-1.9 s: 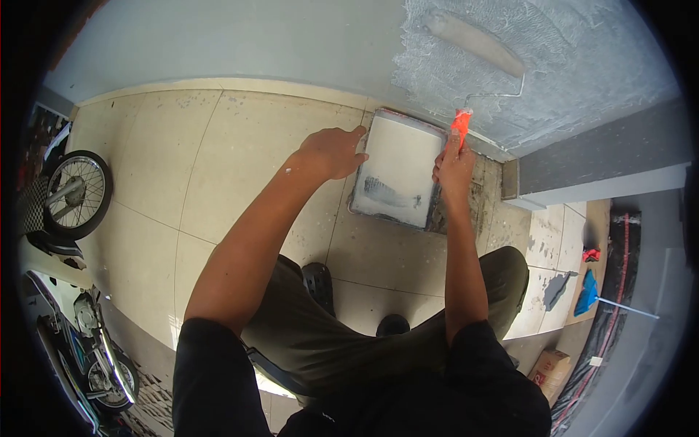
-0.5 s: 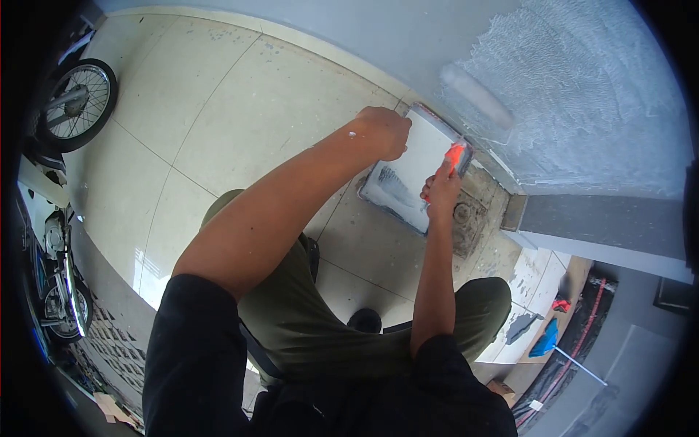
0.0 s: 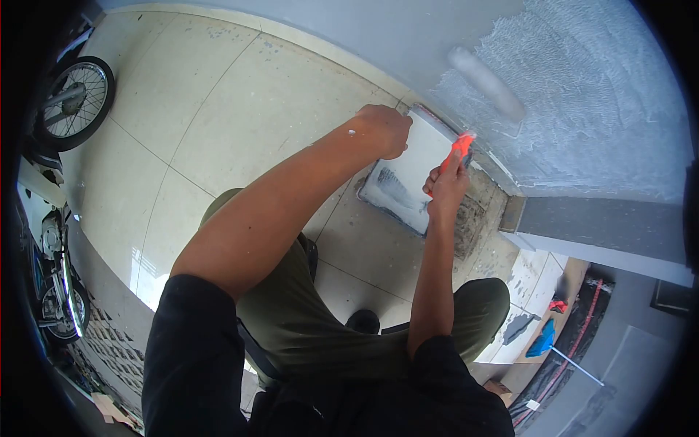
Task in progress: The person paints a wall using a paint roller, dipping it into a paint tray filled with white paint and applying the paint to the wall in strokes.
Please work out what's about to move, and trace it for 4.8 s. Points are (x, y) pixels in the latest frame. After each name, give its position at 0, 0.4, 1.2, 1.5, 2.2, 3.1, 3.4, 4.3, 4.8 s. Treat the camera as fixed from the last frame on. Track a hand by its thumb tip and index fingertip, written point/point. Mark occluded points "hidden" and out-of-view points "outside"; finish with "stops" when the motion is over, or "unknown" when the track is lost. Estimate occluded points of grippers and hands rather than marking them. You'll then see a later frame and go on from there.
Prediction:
paint roller with orange handle: (476, 122) (539, 101) (466, 155) (461, 156) (482, 169) (604, 163) (518, 178) hidden hidden
left hand: (401, 146)/(398, 127) (400, 144)/(398, 123) (394, 146)/(393, 124) (396, 145)/(394, 123) (409, 151)/(407, 128) (405, 153)/(401, 129) (401, 155)/(395, 131) (410, 161)/(407, 138) (392, 156)/(387, 132)
right hand: (458, 151)/(444, 166) (511, 136)/(494, 150) (455, 176)/(442, 189) (450, 172)/(440, 188) (473, 190)/(465, 205) (580, 197)/(562, 208) (504, 203)/(490, 214) unknown

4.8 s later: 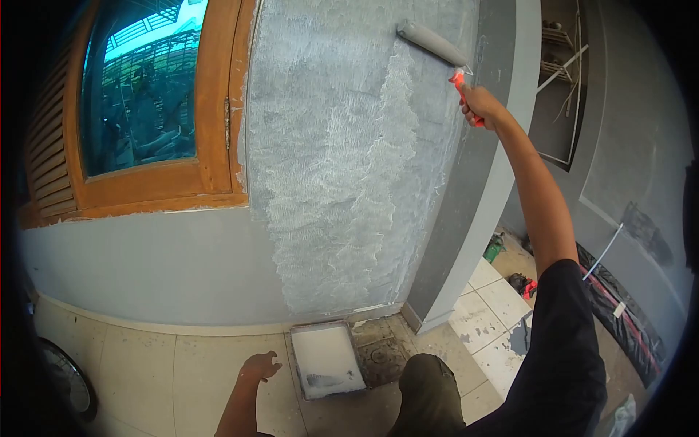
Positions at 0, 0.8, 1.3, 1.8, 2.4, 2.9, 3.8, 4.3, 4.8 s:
paint roller with orange handle: (451, 68) (404, 296) (400, 311) (425, 207) (418, 13) (390, 230) (368, 245) outside (359, 100)
left hand: (282, 366)/(274, 358) (293, 369)/(285, 361) (297, 370)/(289, 363) (288, 361)/(282, 353) (281, 359)/(277, 351) (279, 364)/(274, 356) (275, 354)/(270, 347) (279, 355)/(274, 347) (276, 359)/(270, 351)
right hand: (459, 83)/(464, 102) (409, 320)/(416, 322) (402, 327)/(411, 332) (445, 223)/(454, 235) (428, 24)/(439, 41) (397, 265)/(408, 271) (387, 256)/(397, 265) (394, 0)/(397, 7) (369, 140)/(386, 155)

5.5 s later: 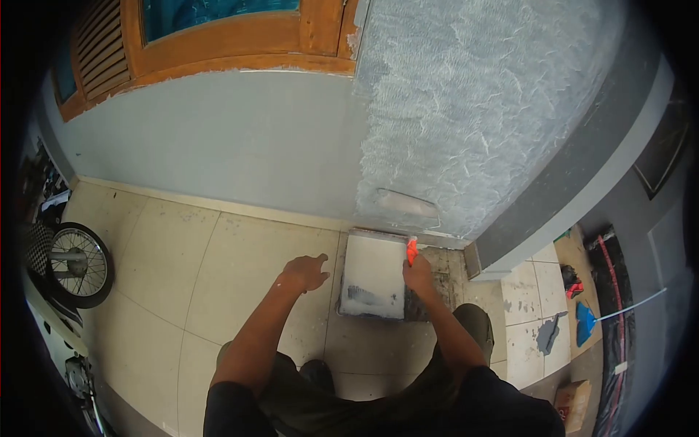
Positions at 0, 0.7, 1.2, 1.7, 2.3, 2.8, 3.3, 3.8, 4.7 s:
paint roller with orange handle: (412, 227) (404, 220) (407, 215) (424, 247) (422, 248) (419, 246) (424, 250) (422, 251) (384, 249)
rectangular paint tray: (374, 274) (374, 274) (374, 274) (377, 274) (373, 274) (358, 274) (341, 270) (326, 263) (317, 253)
left hand: (328, 275)/(324, 260) (313, 291)/(305, 277) (330, 304)/(322, 300) (340, 273)/(337, 271) (339, 261)/(336, 261) (322, 259)/(319, 258) (304, 255)/(301, 255) (288, 248)/(285, 248) (295, 219)/(293, 204)
right hand: (405, 260)/(412, 263) (396, 255)/(401, 256) (400, 252)/(404, 252) (426, 269)/(426, 271) (425, 270)/(425, 271) (422, 269)/(421, 272) (427, 272)/(425, 274) (425, 275)/(422, 275) (374, 286)/(380, 285)

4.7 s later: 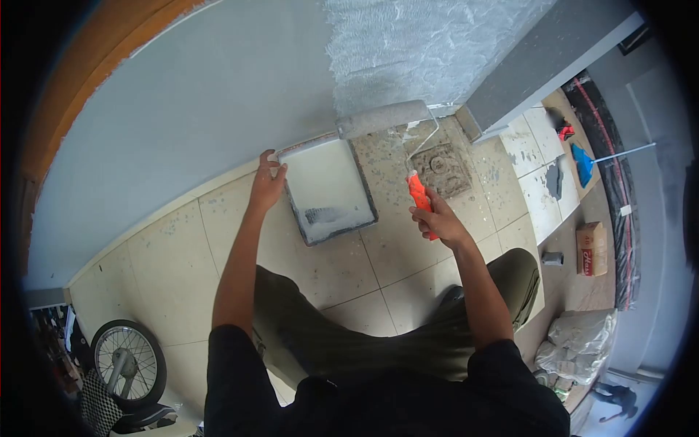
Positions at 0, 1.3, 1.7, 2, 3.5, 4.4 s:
paint roller with orange handle: (406, 158) (331, 191) (331, 206) (323, 171) (294, 102) (294, 108)
left hand: (286, 167)/(273, 151) (295, 214)/(291, 212) (292, 216)/(290, 214) (284, 218)/(282, 217) (257, 224)/(240, 209) (260, 221)/(245, 207)
right hand: (415, 205)/(417, 198) (339, 212)/(344, 219) (337, 227)/(342, 234) (331, 196)/(335, 202) (300, 151)/(305, 163) (313, 143)/(320, 166)

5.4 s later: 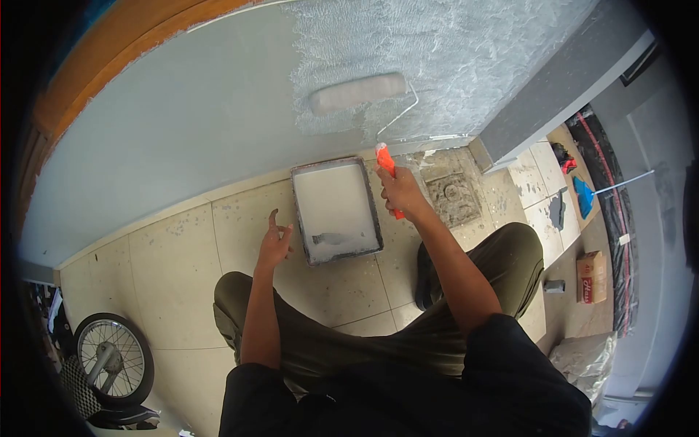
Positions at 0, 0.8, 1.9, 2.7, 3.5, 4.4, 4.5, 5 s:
paint roller with orange handle: (376, 129) (372, 100) (350, 113) (360, 101) (349, 136) (324, 97) (321, 87) (308, 155)
cigarette: hidden hidden hidden (268, 161) hidden (255, 245) stops
left hand: (290, 226)/(276, 214) (286, 230)/(269, 215) (287, 225)/(277, 207) (281, 154)/(268, 141) (286, 220)/(285, 196) (263, 241)/(259, 232) (260, 243)/(256, 234) (257, 245)/(254, 237)
right hand: (376, 165)/(385, 182) (379, 144)/(384, 169) (373, 141)/(379, 162) (368, 144)/(378, 168) (349, 175)/(356, 193) (331, 147)/(344, 169) (328, 143)/(340, 161) (308, 192)/(317, 206)

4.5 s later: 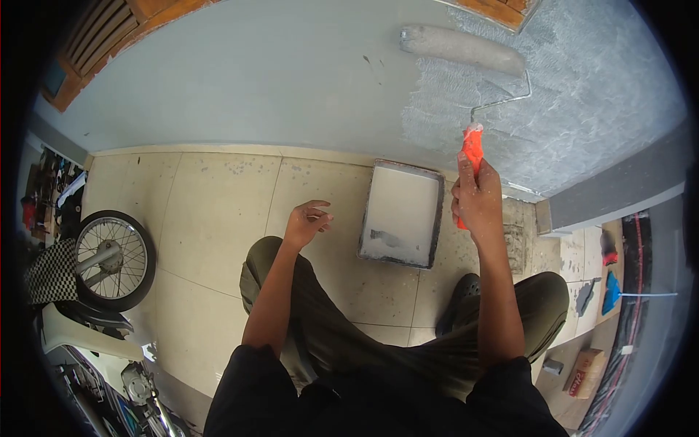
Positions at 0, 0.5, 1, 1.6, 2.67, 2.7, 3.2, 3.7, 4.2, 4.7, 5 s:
paint roller with orange handle: (472, 103) (417, 155) (416, 87) (393, 132) (390, 93) (388, 99) (426, 116) (447, 166) (489, 110) (450, 166) (488, 135)
cigarette: (320, 217) (318, 216) (315, 213) (309, 211) (305, 210) (305, 211) (309, 211) (324, 207) (332, 204) (333, 203) (337, 203)
left hand: (330, 217)/(328, 206) (326, 218)/(325, 209) (325, 213)/(324, 206) (318, 209)/(318, 205) (312, 207)/(313, 205) (312, 207)/(313, 205) (319, 207)/(321, 207) (332, 203)/(335, 204) (339, 201)/(343, 203) (342, 199)/(345, 202) (345, 198)/(349, 201)
right hand: (460, 156)/(460, 176) (404, 190)/(406, 206) (405, 145)/(405, 157) (384, 163)/(383, 185) (372, 146)/(373, 160) (369, 151)/(370, 163) (406, 163)/(402, 179) (444, 193)/(440, 211) (490, 157)/(477, 180) (452, 190)/(447, 210) (493, 174)/(479, 194)

